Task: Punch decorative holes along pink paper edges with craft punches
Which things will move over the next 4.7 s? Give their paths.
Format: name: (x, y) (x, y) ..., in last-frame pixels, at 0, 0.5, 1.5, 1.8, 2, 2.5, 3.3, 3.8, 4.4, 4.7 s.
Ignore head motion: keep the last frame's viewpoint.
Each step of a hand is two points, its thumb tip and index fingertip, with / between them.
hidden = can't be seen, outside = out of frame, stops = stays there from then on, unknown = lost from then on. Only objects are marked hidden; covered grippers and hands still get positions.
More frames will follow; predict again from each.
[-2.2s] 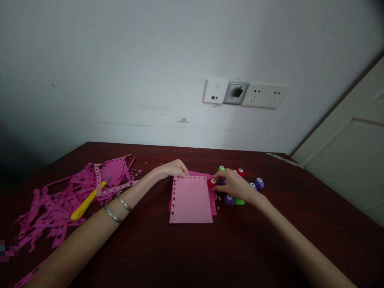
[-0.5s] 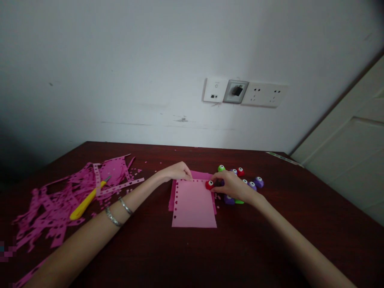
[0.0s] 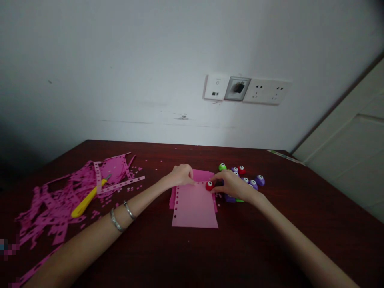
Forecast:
left hand: (196, 185)/(191, 182) (197, 185)/(191, 185) (215, 178)/(201, 186) (215, 184)/(203, 190) (215, 185)/(203, 190) (213, 186)/(205, 191) (210, 187)/(204, 191) (211, 187)/(203, 188) (206, 168)/(197, 173) (199, 174)/(192, 178)
right hand: (212, 190)/(210, 188) (211, 191)/(209, 187) (209, 184)/(219, 190) (206, 185)/(218, 192) (205, 185)/(219, 195) (206, 188)/(219, 191) (211, 188)/(217, 190) (211, 187)/(219, 192) (208, 184)/(222, 188) (213, 181)/(218, 183)

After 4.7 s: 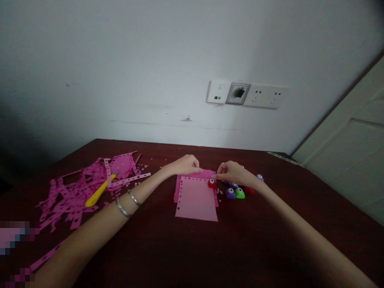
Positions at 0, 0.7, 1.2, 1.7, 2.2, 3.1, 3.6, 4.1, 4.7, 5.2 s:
red craft punch: (212, 183) (212, 182) (213, 181) (213, 182) (213, 179) (213, 175) (221, 169) (232, 155) (230, 159) (231, 156)
left hand: (202, 171)/(196, 175) (200, 190)/(193, 189) (200, 191)/(193, 189) (199, 191)/(193, 189) (201, 176)/(198, 175) stops
right hand: (214, 177)/(220, 180) (213, 188)/(212, 182) (214, 185)/(214, 184) (215, 185)/(214, 183) (215, 183)/(214, 181) (215, 180)/(214, 177) (222, 173)/(222, 172) (231, 158)/(233, 160) (231, 161)/(231, 160) (219, 177)/(217, 179)

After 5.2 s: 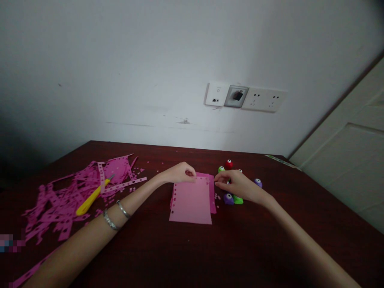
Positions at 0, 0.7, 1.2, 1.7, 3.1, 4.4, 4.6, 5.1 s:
light pink punched paper sheet: (191, 200) (210, 166) (212, 173) (214, 170) (206, 171) (200, 185) (194, 183) (194, 186)
left hand: (196, 181)/(195, 183) (202, 172)/(204, 172) (201, 177)/(204, 177) (217, 181)/(216, 183) (213, 185)/(213, 187) (188, 174)/(187, 175) (184, 173)/(179, 176) (184, 179)/(183, 175)
right hand: (217, 183)/(214, 184) (221, 168)/(219, 173) (219, 171)/(219, 179) (220, 180)/(219, 187) (214, 185)/(215, 193) (218, 169)/(215, 160) (219, 170)/(218, 163) (234, 189)/(230, 185)

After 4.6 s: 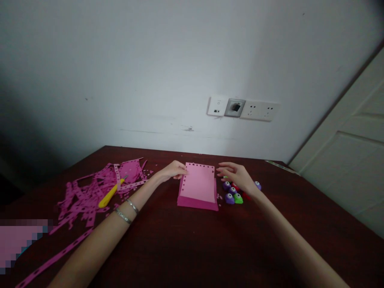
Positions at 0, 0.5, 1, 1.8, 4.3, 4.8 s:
light pink punched paper sheet: (199, 182) (198, 187) (196, 191) stops
yellow utility knife: (111, 194) (111, 194) (111, 194) (111, 194) hidden (197, 197)
left hand: (189, 173)/(185, 176) (189, 180)/(189, 176) (182, 170)/(179, 164) (178, 166)/(180, 161) unknown
right hand: (220, 170)/(219, 165) (233, 187)/(230, 184) (221, 215)/(212, 213) (220, 221)/(213, 222) (219, 223)/(212, 222) (204, 205)/(200, 193)

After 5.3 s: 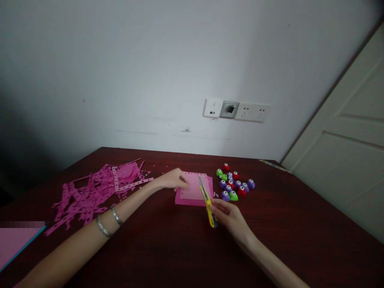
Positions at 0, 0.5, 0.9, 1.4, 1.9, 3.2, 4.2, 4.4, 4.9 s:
light pink punched paper sheet: (194, 186) (198, 187) (194, 183) (201, 249) (207, 256) (197, 232) stops
yellow utility knife: (208, 203) (216, 197) (226, 189) (235, 200) (234, 206) (223, 223) (220, 219) (218, 216) (216, 217)
left hand: (191, 188)/(190, 189) (185, 178)/(184, 176) (187, 165)/(189, 165) (199, 199)/(207, 198) (197, 243)/(209, 239) (204, 241)/(207, 215) (203, 244)/(209, 214) (202, 245)/(209, 213) (204, 241)/(211, 212)
right hand: (210, 207)/(207, 204) (217, 200)/(214, 198) (229, 193)/(225, 191) (237, 202)/(233, 202) (238, 212)/(233, 208) (230, 230)/(220, 218) (224, 229)/(219, 220) (224, 228)/(219, 222) (224, 235)/(217, 218)

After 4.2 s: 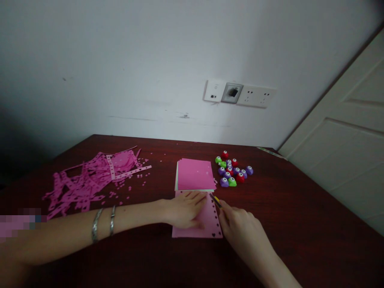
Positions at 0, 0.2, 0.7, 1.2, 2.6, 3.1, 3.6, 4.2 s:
light pink punched paper sheet: (197, 216) (197, 216) (195, 218) (195, 217) (195, 217) (196, 217) (197, 220) (201, 224)
yellow utility knife: (220, 204) (218, 201) (216, 202) (216, 205) hidden hidden (251, 231) (228, 220)
left hand: (203, 227)/(208, 199) (203, 227)/(209, 198) (204, 224)/(210, 198) (204, 224)/(210, 199) (207, 226)/(210, 196) (208, 228)/(210, 196) (202, 227)/(215, 219) (204, 223)/(206, 203)
right hand: (224, 212)/(219, 204) (223, 212)/(219, 206) (223, 218)/(216, 203) (226, 225)/(218, 209) unknown

